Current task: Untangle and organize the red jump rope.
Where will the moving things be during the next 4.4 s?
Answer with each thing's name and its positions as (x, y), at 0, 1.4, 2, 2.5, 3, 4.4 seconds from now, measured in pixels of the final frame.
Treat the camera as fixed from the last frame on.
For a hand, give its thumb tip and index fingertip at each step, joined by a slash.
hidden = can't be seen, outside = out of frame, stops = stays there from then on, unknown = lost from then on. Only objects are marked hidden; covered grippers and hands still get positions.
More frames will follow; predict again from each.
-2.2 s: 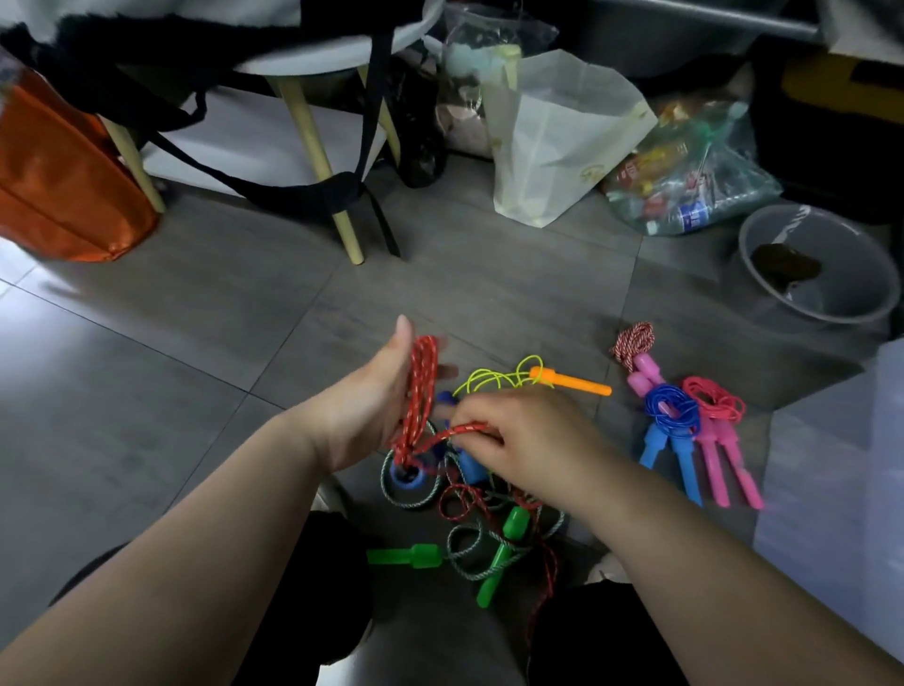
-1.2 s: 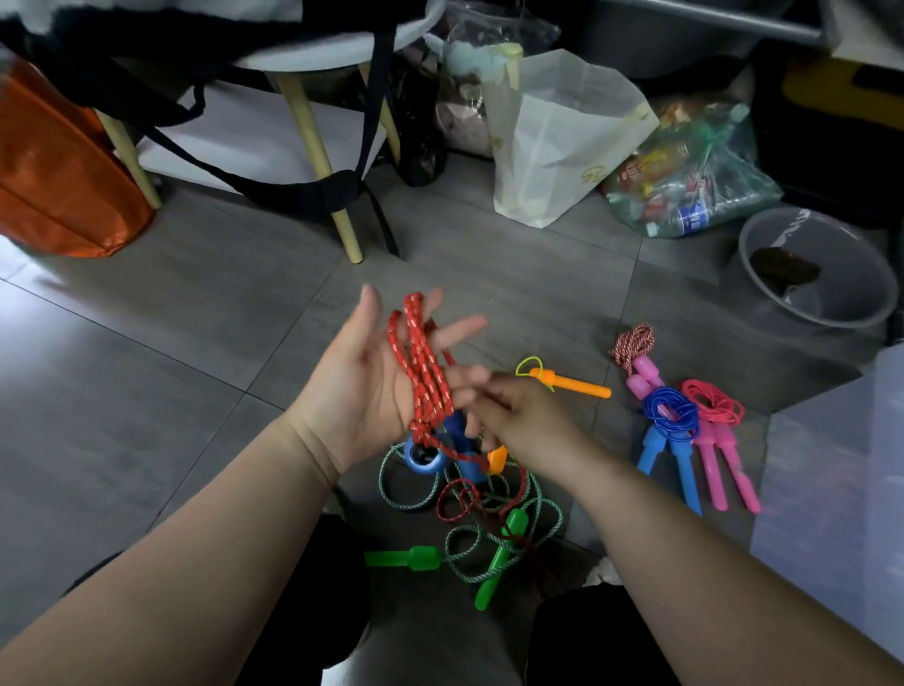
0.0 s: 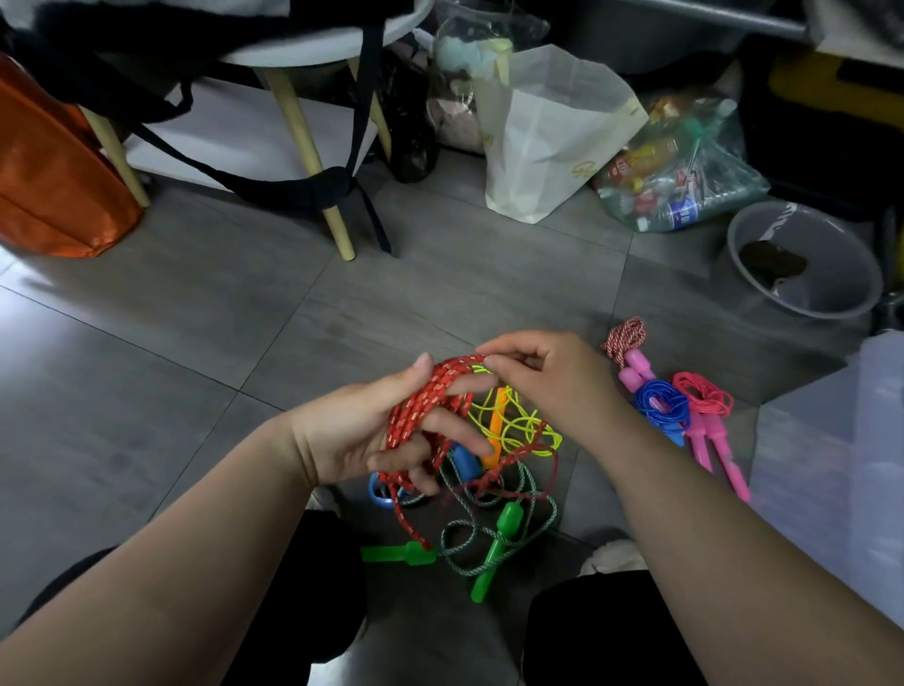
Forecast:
red jump rope with blue handles: (417, 410) (404, 424) (356, 358) (297, 318) hidden hidden
left hand: (435, 354)/(504, 381) (444, 386)/(501, 383) (371, 305)/(382, 292) (282, 249)/(289, 217) unknown
right hand: (483, 354)/(467, 349) (482, 359)/(473, 357) (505, 371)/(464, 358) (558, 336)/(531, 319) (659, 369)/(651, 274) (644, 317)/(655, 268)

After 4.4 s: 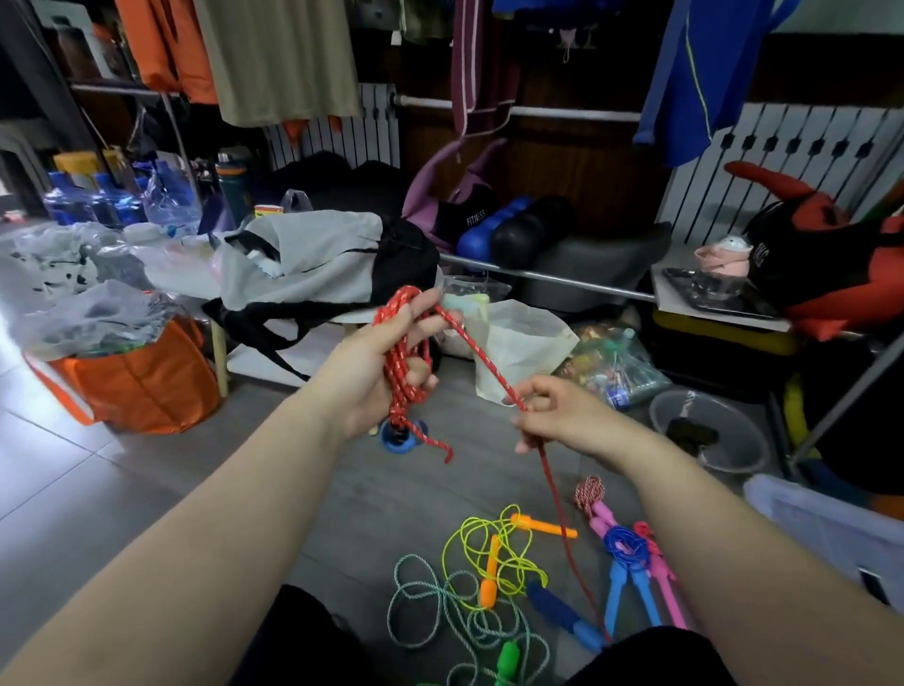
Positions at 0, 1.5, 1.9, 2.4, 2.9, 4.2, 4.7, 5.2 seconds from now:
red jump rope with blue handles: (400, 361) (435, 527) (435, 490) (422, 469) (425, 513) (449, 483) (396, 465) (425, 519)
left hand: (412, 306)/(443, 296) (453, 487)/(475, 516) (452, 463)/(488, 479) (415, 415)/(435, 429) (436, 458)/(465, 510) (446, 452)/(466, 461) (389, 428)/(401, 417) (451, 492)/(459, 505)
right hand: (508, 422)/(504, 408) (448, 500)/(445, 501) (469, 469)/(464, 465) (448, 507)/(444, 518) (441, 508)/(441, 510) (457, 464)/(444, 480) (458, 516)/(462, 510) (441, 508)/(431, 510)

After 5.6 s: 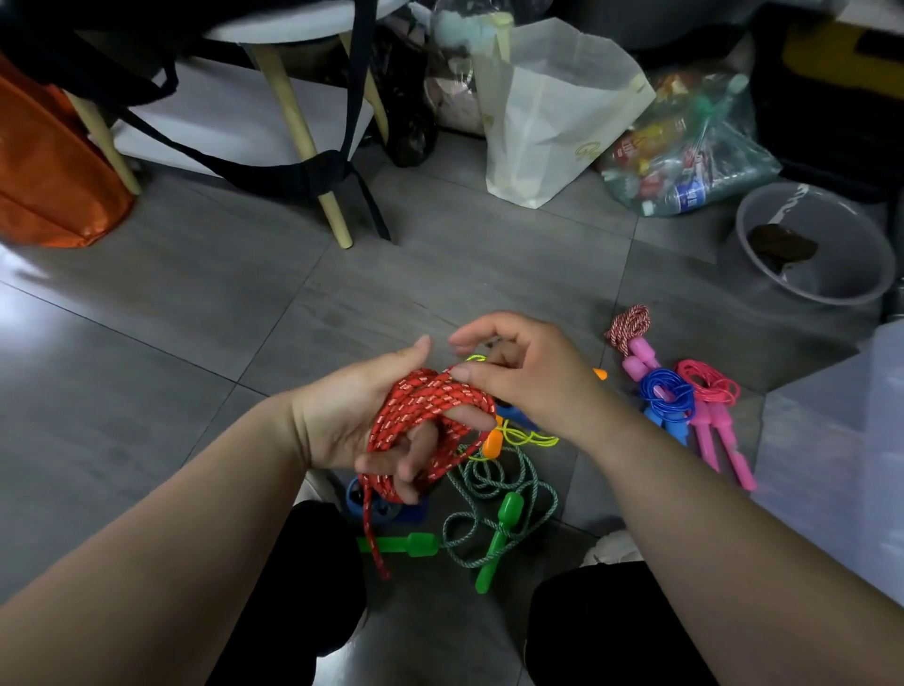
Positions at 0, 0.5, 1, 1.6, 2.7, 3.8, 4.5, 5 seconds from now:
red jump rope with blue handles: (417, 403) (439, 444) (455, 431) (478, 389) (451, 423) (450, 398) (439, 403) (424, 376)
left hand: (450, 329)/(501, 437) (465, 392)/(427, 422) (459, 385)/(452, 390) (469, 348)/(456, 373) (429, 385)/(400, 403) (425, 360)/(406, 386) (439, 341)/(425, 373) (417, 307)/(414, 337)
right hand: (441, 369)/(444, 344) (431, 385)/(432, 373) (450, 388)/(453, 373) (478, 328)/(476, 324) (529, 300)/(535, 323) (532, 320)/(522, 324) (569, 260)/(561, 278) (505, 293)/(517, 276)

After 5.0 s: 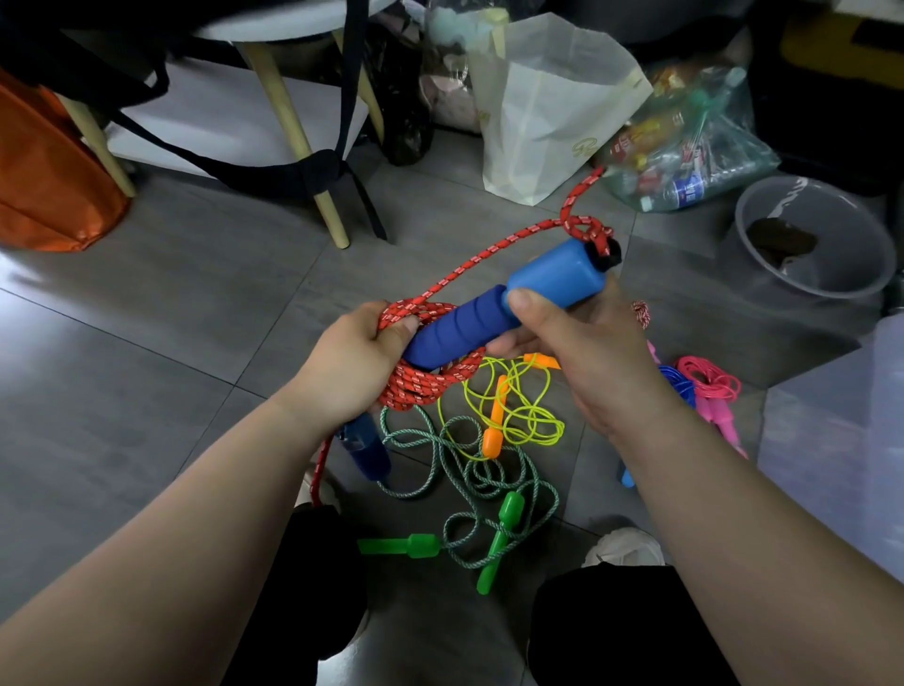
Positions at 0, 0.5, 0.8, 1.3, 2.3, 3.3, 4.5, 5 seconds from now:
red jump rope with blue handles: (421, 376) (428, 378) (429, 358) (428, 353) (418, 340) (391, 340) (437, 406) (464, 324)
left hand: (413, 306)/(410, 337) (437, 327)/(426, 350) (411, 303)/(415, 341) (428, 308)/(422, 318) (385, 276)/(385, 306) (356, 294)/(359, 321) (453, 346)/(433, 364) (460, 372)/(478, 379)
right hand: (502, 291)/(514, 274) (515, 288)/(530, 286) (556, 287)/(549, 276) (524, 300)/(530, 270) (530, 433)/(489, 384) (491, 388)/(486, 387) (437, 374)/(435, 371) (480, 320)/(474, 320)

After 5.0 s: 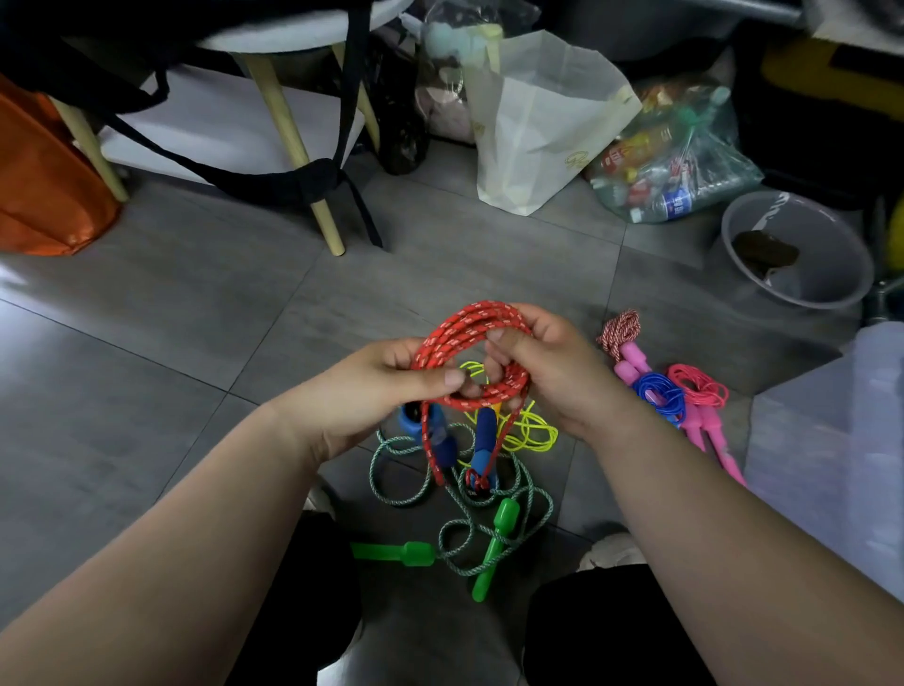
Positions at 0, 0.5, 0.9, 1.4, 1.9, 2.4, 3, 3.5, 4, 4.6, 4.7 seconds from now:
red jump rope with blue handles: (466, 332) (389, 326) (371, 322) (392, 343) (411, 330) (408, 365) (438, 331) (439, 372) (440, 358) (420, 349) (419, 347)
left hand: (464, 380)/(481, 386) (363, 275)/(377, 302) (342, 265)/(352, 296) (372, 298)/(372, 320) (393, 314)/(391, 340) (405, 322)/(406, 338) (417, 320)/(425, 336) (418, 314)/(429, 328) (409, 304)/(421, 316) (391, 289)/(400, 307) (390, 291)/(401, 308)
right hand: (480, 328)/(476, 328) (487, 448)/(489, 445) (549, 464)/(551, 445) (551, 355)/(535, 353) (630, 292)/(631, 276) (650, 295)/(646, 279) (585, 257)/(582, 277) (590, 271)/(593, 273) (600, 259)/(611, 252) (540, 285)/(588, 246) (532, 291)/(584, 253)

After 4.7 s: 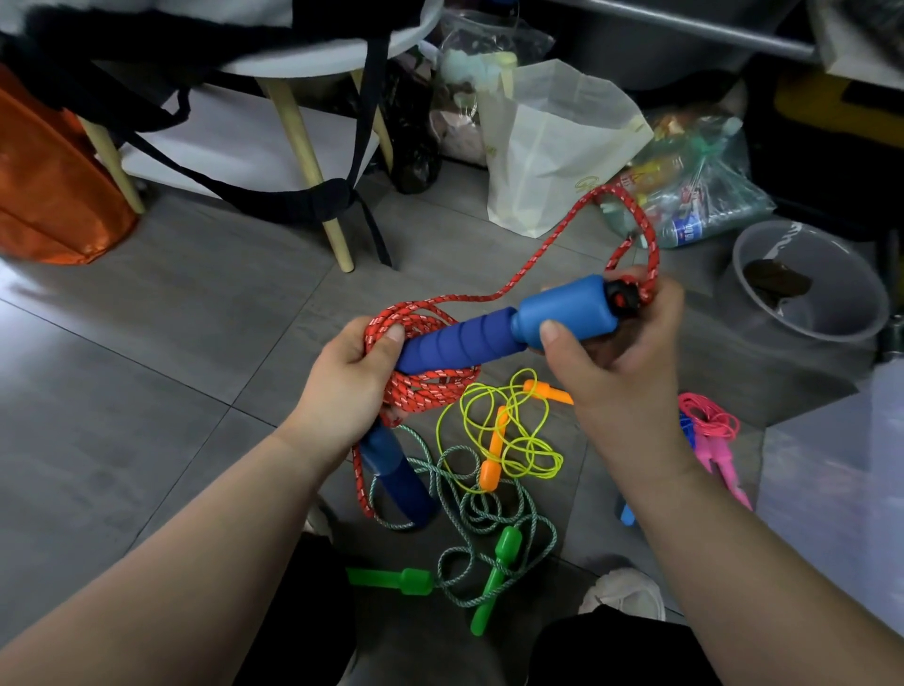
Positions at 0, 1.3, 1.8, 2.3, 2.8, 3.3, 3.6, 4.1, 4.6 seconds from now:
red jump rope with blue handles: (425, 379) (419, 386) (433, 383) (445, 395) (423, 379) (412, 362) (399, 354) (367, 344) (381, 394)
left hand: (398, 318)/(409, 336) (404, 325)/(426, 327) (421, 327)/(421, 337) (432, 331)/(435, 348) (404, 310)/(417, 323) (381, 297)/(394, 307) (369, 300)/(377, 311) (340, 294)/(359, 309) (354, 329)/(356, 354)
right hand: (543, 327)/(598, 292) (509, 302)/(506, 307) (445, 394)/(462, 308) (443, 381)/(468, 329) (513, 374)/(508, 363) (481, 400)/(497, 431) (528, 399)/(527, 421) (603, 409)/(597, 426) (581, 384)/(575, 407)

